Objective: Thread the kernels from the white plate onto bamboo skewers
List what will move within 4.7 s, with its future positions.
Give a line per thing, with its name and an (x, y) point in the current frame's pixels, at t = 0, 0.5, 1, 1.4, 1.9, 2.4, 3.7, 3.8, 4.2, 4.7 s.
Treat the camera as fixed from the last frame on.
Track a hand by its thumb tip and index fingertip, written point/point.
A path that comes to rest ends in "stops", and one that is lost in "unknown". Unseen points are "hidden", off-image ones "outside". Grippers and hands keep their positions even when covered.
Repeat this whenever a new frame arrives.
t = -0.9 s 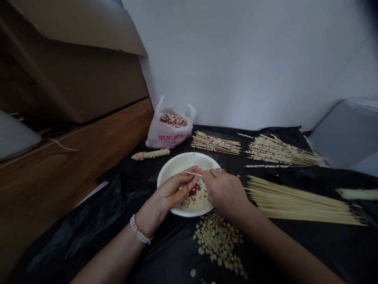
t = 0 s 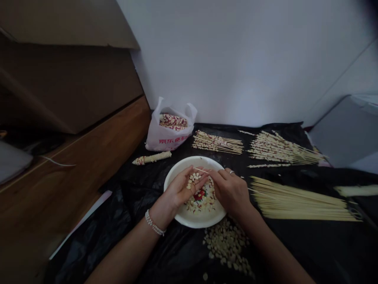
bamboo skewer: (209, 173) (254, 202) (255, 205) (255, 213) (255, 213) (253, 214) (254, 219) stops
left hand: (198, 170)/(202, 165) (198, 172)/(199, 168) (195, 172)/(194, 165) (197, 173)/(196, 168) (196, 172)/(195, 167) (195, 173)/(194, 168) (203, 180)/(204, 172) (208, 182)/(209, 174) (209, 183)/(208, 180) unknown
right hand: (214, 178)/(208, 172) (221, 186)/(208, 174) (220, 187)/(209, 175) (219, 188)/(210, 176) (218, 188)/(210, 177) (217, 188)/(210, 178) (219, 185)/(214, 173) (215, 184)/(214, 174) (213, 186)/(212, 172) (216, 190)/(209, 179)

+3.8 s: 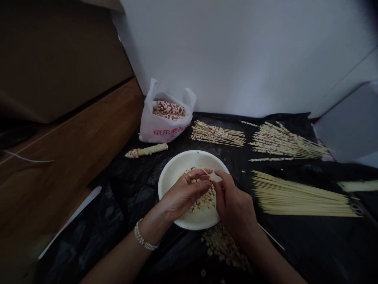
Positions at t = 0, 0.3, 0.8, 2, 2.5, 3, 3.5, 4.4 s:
right hand: (217, 184)/(215, 173) (215, 187)/(213, 170) (218, 190)/(209, 178) (218, 190)/(210, 178) (218, 189)/(209, 177) (216, 189)/(211, 171) (220, 188)/(210, 175) (218, 190)/(208, 176)

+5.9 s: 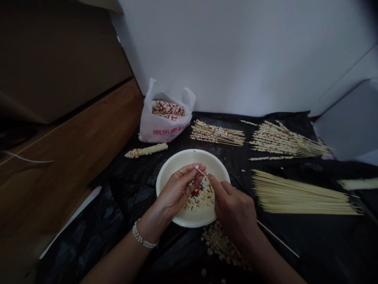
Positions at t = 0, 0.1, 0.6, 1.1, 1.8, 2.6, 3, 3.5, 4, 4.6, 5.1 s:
left hand: (198, 171)/(200, 165) (198, 171)/(200, 165) (196, 170)/(196, 165) (197, 171)/(195, 167) (197, 171)/(196, 166) (194, 171)/(193, 166) (197, 171)/(195, 167) (196, 172)/(196, 167) (199, 172)/(197, 167) (202, 178)/(200, 174) (199, 184)/(202, 167)

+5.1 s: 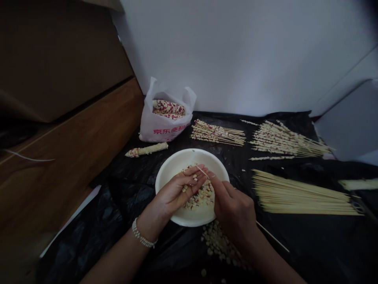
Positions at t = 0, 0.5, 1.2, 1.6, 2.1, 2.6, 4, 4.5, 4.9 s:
left hand: (199, 184)/(202, 166) (197, 173)/(199, 164) (197, 172)/(199, 163) (195, 172)/(194, 164) (196, 171)/(195, 165) (196, 171)/(196, 164) (199, 182)/(202, 168) (193, 171)/(196, 163) (196, 177)/(199, 163)

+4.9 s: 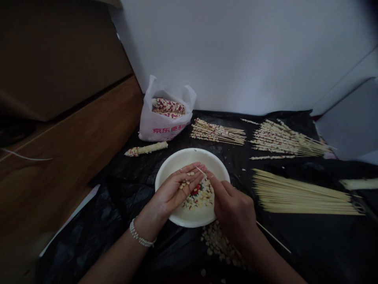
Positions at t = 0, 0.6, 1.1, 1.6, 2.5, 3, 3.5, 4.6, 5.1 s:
bamboo skewer: (259, 223) (258, 222) (259, 222) (259, 223) (257, 224) (257, 225) (256, 219) (263, 207) (265, 213)
left hand: (196, 176)/(199, 162) (198, 171)/(199, 165) (197, 171)/(200, 163) (196, 171)/(196, 164) (196, 170)/(197, 167) (203, 174)/(204, 175) (202, 173)/(198, 189) (193, 168)/(192, 187) (195, 170)/(198, 172)
right hand: (219, 189)/(207, 169) (219, 192)/(206, 172) (220, 192)/(207, 173) (219, 192)/(207, 174) (219, 192)/(206, 175) (215, 189)/(213, 168) (205, 190)/(204, 175) (213, 186)/(211, 183) (217, 189)/(210, 175)

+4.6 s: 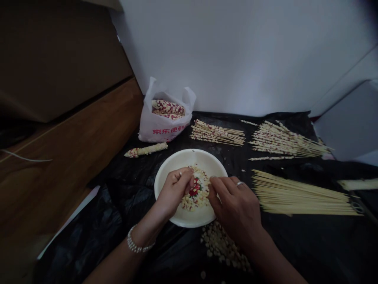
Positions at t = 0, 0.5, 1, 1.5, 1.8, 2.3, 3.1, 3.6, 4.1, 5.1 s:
bamboo skewer: (262, 207) (264, 214) (260, 218) (260, 221) (260, 221) (259, 221) (259, 222) (258, 223) (256, 224) (260, 221)
left hand: (193, 169)/(192, 187) (195, 171)/(198, 173) (197, 177)/(201, 168) (198, 174)/(199, 170) (200, 176)/(199, 171) (198, 175)/(199, 171) (198, 174)/(199, 170) (198, 174)/(199, 170) (205, 179)/(205, 177) (197, 176)/(198, 167)
right hand: (213, 187)/(211, 184) (217, 190)/(210, 176) (217, 191)/(208, 176) (217, 192)/(208, 176) (218, 191)/(208, 175) (218, 192)/(208, 176) (217, 192)/(208, 176) (217, 192)/(208, 177) (214, 191)/(209, 182) (217, 188)/(212, 181)

